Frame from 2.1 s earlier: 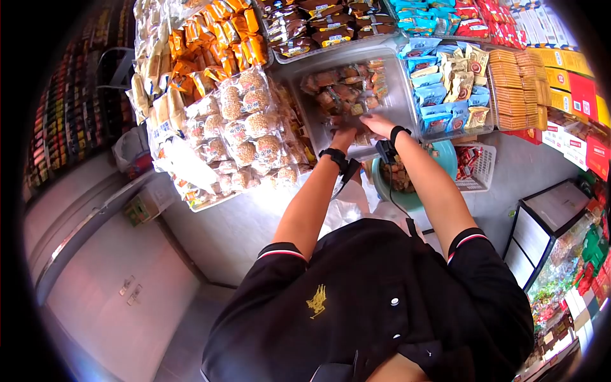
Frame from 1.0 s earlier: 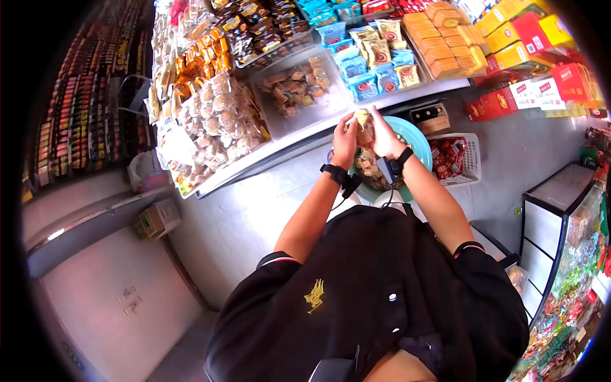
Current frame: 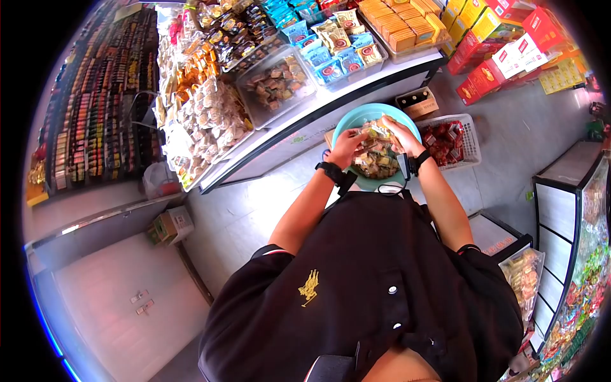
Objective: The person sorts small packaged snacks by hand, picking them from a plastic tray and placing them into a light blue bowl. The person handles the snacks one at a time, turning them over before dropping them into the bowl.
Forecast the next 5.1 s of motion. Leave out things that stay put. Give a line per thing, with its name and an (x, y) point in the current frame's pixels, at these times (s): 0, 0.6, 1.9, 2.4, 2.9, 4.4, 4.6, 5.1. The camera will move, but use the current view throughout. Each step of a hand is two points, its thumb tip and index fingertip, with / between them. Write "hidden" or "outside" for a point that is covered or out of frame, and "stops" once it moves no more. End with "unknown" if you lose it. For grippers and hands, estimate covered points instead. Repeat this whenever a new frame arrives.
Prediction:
handful of small wrapped snacks: (379, 133) (371, 130) (367, 139) hidden hidden hidden hidden hidden
handful of small wrapped snacks: hidden hidden hidden hidden (264, 86) (338, 104) (359, 120) (374, 125)
left hand: (367, 134)/(367, 135) (353, 141)/(357, 134) (362, 149)/(365, 145) (332, 137)/(334, 135) (259, 90)/(256, 90) (325, 114)/(326, 113) (353, 135)/(354, 131) (372, 135)/(372, 131)
right hand: (386, 116)/(379, 121) (377, 118)/(372, 123) (377, 126)/(375, 130) (353, 117)/(355, 118) (266, 80)/(268, 80) (344, 89)/(339, 93) (367, 106)/(360, 107) (383, 115)/(373, 114)

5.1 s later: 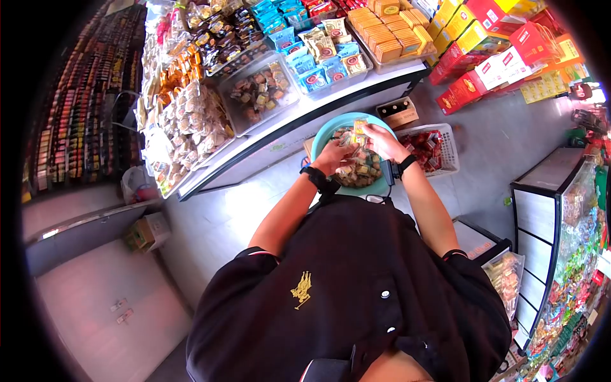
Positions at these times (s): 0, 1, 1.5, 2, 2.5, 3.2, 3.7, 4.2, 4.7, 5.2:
left hand: (355, 145)/(354, 142) (349, 140)/(348, 136) (346, 148)/(344, 147) (377, 149)/(379, 152) (377, 147)/(377, 151) (253, 84)/(258, 82) (241, 108)/(249, 108) (253, 101)/(258, 102) (270, 107)/(269, 104) (253, 98)/(255, 97)
right hand: (367, 126)/(356, 125) (363, 140)/(359, 137) (358, 146)/(358, 140) (352, 95)/(349, 92) (359, 83)/(362, 76) (280, 147)/(280, 150) (252, 139)/(262, 150) (257, 89)/(263, 81) (259, 93)/(268, 90) (254, 92)/(259, 93)

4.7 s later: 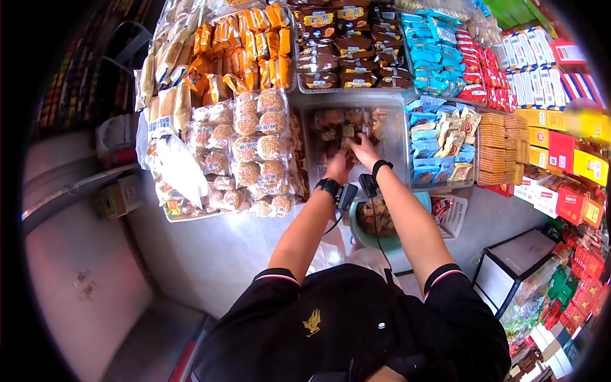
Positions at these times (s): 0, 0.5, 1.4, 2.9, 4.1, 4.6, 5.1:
handful of small wrapped snacks: (348, 142) (359, 157) (426, 288) (432, 293) stops
left hand: (346, 154)/(346, 148) (360, 168)/(354, 158) (405, 293)/(404, 287) (426, 299)/(423, 289) stops
right hand: (349, 139)/(356, 136) (362, 158)/(359, 152) (429, 284)/(426, 276) (444, 291)/(440, 283) (446, 285)/(442, 279) (445, 291)/(442, 285) (448, 286)/(444, 278)

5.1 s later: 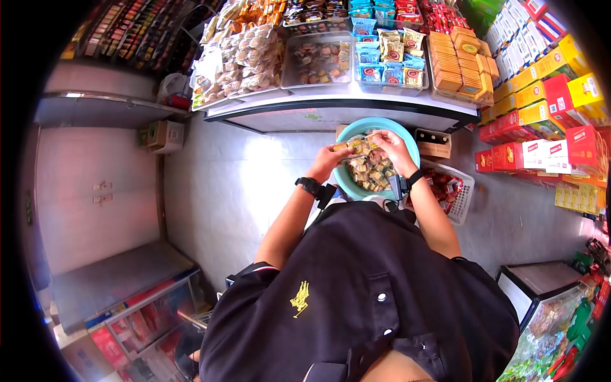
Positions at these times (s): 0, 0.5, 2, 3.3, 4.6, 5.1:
handful of small wrapped snacks: (357, 146) (356, 150) (400, 149) (353, 154) (328, 144) (316, 147)
left hand: (351, 149)/(354, 149) (350, 153)/(353, 153) (397, 151)/(398, 147) (342, 158)/(354, 149) (315, 147)/(323, 142) (309, 152)/(306, 145)
right hand: (376, 138)/(374, 134) (374, 143)/(369, 142) (441, 155)/(429, 147) (371, 153)/(361, 148) (344, 145)/(345, 132) (330, 150)/(331, 139)

